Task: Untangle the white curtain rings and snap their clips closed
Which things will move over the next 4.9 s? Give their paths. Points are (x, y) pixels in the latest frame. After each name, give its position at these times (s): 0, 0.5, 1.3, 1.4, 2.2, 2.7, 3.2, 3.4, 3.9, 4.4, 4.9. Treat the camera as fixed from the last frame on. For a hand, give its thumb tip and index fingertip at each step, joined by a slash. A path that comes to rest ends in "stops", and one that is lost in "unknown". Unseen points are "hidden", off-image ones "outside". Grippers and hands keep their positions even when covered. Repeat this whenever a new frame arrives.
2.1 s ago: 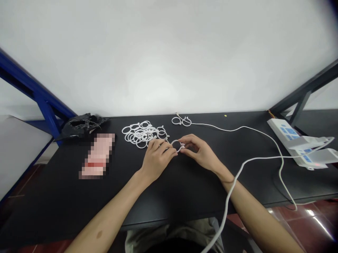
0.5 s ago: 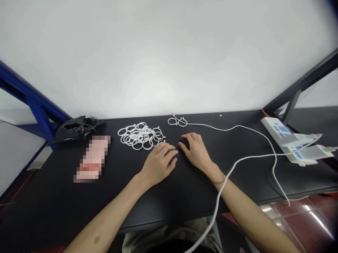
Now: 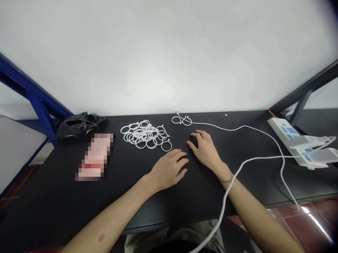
white curtain ring: (187, 122) (187, 122) (177, 141) (178, 148) (177, 147) hidden hidden hidden hidden hidden hidden
white curtain ring: (177, 120) (177, 120) (177, 120) (177, 120) (177, 120) (177, 120) (175, 146) (175, 149) (175, 149) hidden hidden
left hand: (186, 168)/(189, 162) (187, 169)/(189, 162) (171, 144)/(175, 147) (172, 145)/(177, 146) (182, 154)/(177, 143) (161, 144)/(165, 133) (178, 151)/(177, 138) (179, 152)/(177, 140) (177, 153)/(177, 143) (165, 142)/(165, 133) (185, 171)/(187, 163)
right hand: (189, 141)/(190, 134) (189, 136)/(191, 127) (181, 149)/(181, 139) (184, 149)/(183, 135) (185, 142)/(180, 138) (180, 123)/(178, 121) (181, 151)/(174, 150) (181, 152)/(175, 149) (179, 148)/(176, 144) (183, 143)/(184, 137) (182, 144)/(183, 138)

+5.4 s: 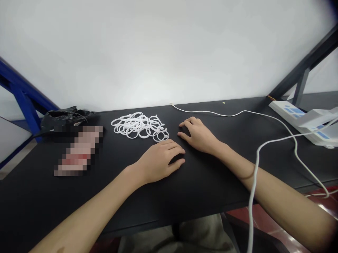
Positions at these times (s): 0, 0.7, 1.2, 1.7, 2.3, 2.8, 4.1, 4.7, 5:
white curtain ring: (163, 136) (163, 136) (163, 136) (165, 137) (169, 142) (178, 145) (173, 131) (193, 129) (193, 129)
white curtain ring: hidden hidden hidden hidden hidden hidden hidden (167, 140) (195, 117)
left hand: (184, 160)/(187, 155) (166, 139)/(167, 129) (164, 141)/(163, 132) (172, 141)/(168, 130) (169, 137)/(169, 141) (172, 144)/(173, 147) (169, 136)/(171, 138) (176, 141)/(175, 145) (168, 140)/(166, 137)
right hand: (180, 134)/(179, 127) (180, 135)/(180, 127) (179, 136)/(179, 127) (173, 131)/(171, 136) (170, 135)/(175, 143) (170, 140)/(182, 145) (173, 137)/(175, 135) (172, 139)/(182, 150) (188, 122)/(195, 127)

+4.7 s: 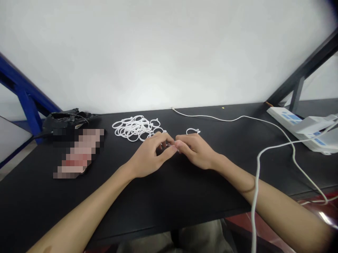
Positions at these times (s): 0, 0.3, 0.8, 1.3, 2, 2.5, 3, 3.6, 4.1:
white curtain ring: (168, 144) (195, 121) (196, 124) (198, 128) stops
white curtain ring: hidden (165, 139) (170, 139) (171, 144) (169, 149) (177, 143) (198, 128) stops
white curtain ring: hidden hidden hidden hidden hidden hidden (153, 139) (171, 142) (170, 154)
left hand: (176, 145)/(175, 148) (168, 143)/(166, 141) (167, 142)/(167, 146) (172, 135)/(162, 154) (179, 145)/(157, 160) (170, 136)/(170, 147) (152, 133)/(153, 134) (174, 142)/(171, 145) (172, 136)/(158, 158)
right hand: (172, 142)/(182, 153) (188, 126)/(194, 131) (191, 122)/(195, 126) (170, 140)/(174, 153) (165, 158)/(185, 158) (171, 144)/(180, 152) (191, 125)/(197, 126) (171, 141)/(178, 149) (176, 138)/(186, 161)

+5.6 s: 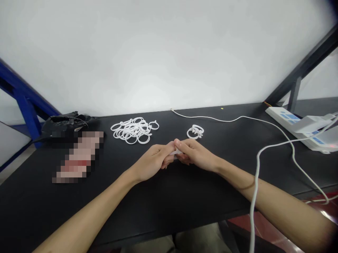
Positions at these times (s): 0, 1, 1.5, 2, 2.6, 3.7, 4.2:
white curtain ring: (176, 153) (193, 127) (183, 129) stops
white curtain ring: hidden hidden (173, 143) (175, 156) (191, 128) (184, 127) (184, 127)
white curtain ring: (154, 126) (154, 126) (154, 126) (154, 126) (156, 125) (174, 159) (193, 127)
left hand: (175, 143)/(164, 162) (145, 128)/(145, 130) (169, 141)/(168, 141) (173, 141)/(158, 167) (160, 132)/(159, 130) (174, 145)/(159, 170) (152, 141)/(148, 142)
right hand: (173, 139)/(188, 157) (191, 125)/(195, 125) (172, 140)/(174, 148) (178, 138)/(191, 158) (188, 128)/(190, 127) (171, 155)/(180, 167) (189, 130)/(193, 130)

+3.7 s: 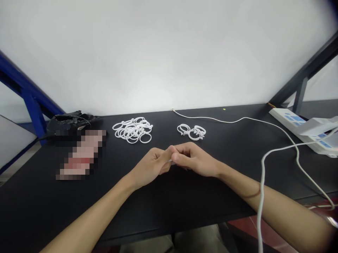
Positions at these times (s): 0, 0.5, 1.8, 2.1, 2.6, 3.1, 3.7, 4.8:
white curtain ring: (173, 159) (194, 128) (188, 128) hidden hidden hidden hidden hidden
white curtain ring: (145, 138) (146, 138) (170, 160) (170, 146) (192, 128) hidden hidden hidden
left hand: (174, 145)/(159, 170) (153, 141)/(149, 142) (175, 146)/(159, 164) (170, 141)/(172, 154) (139, 138)/(136, 142) (173, 152)/(169, 159) (175, 151)/(166, 165) (167, 142)/(167, 147)
right hand: (170, 156)/(180, 167) (190, 130)/(194, 130) (170, 156)/(179, 167) (171, 145)/(178, 156) (187, 130)/(190, 127) (167, 153)/(171, 154) (170, 149)/(180, 167) (171, 144)/(172, 143)

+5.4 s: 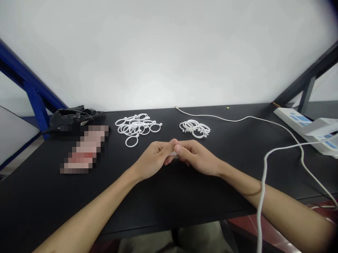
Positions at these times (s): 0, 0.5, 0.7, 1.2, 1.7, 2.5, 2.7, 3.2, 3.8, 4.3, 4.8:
white curtain ring: (175, 153) (192, 127) (192, 125) hidden hidden hidden hidden hidden hidden hidden hidden
white curtain ring: (155, 128) (157, 131) (159, 133) (176, 149) (178, 146) (188, 134) hidden hidden hidden hidden hidden
white curtain ring: hidden hidden hidden hidden hidden (154, 130) (159, 135) (163, 145) (170, 144) (177, 150) (192, 130)
white curtain ring: hidden hidden hidden hidden hidden hidden (159, 139) (162, 151) (173, 150) stops
left hand: (177, 139)/(167, 161) (160, 137)/(159, 135) (161, 136)/(160, 140) (174, 143)/(171, 154) (177, 139)/(173, 158) (150, 133)/(150, 137) (156, 138)/(155, 140) (163, 138)/(153, 150) (169, 133)/(160, 150) (172, 137)/(173, 158) (173, 155)/(172, 155)
right hand: (173, 146)/(178, 163) (190, 131)/(192, 130) (189, 132)/(191, 128) (170, 152)/(176, 155) (179, 144)/(183, 156) (198, 119)/(205, 128) (183, 133)/(184, 132) (171, 149)/(167, 145) (170, 150)/(168, 145) (179, 146)/(188, 160) (190, 131)/(191, 129)

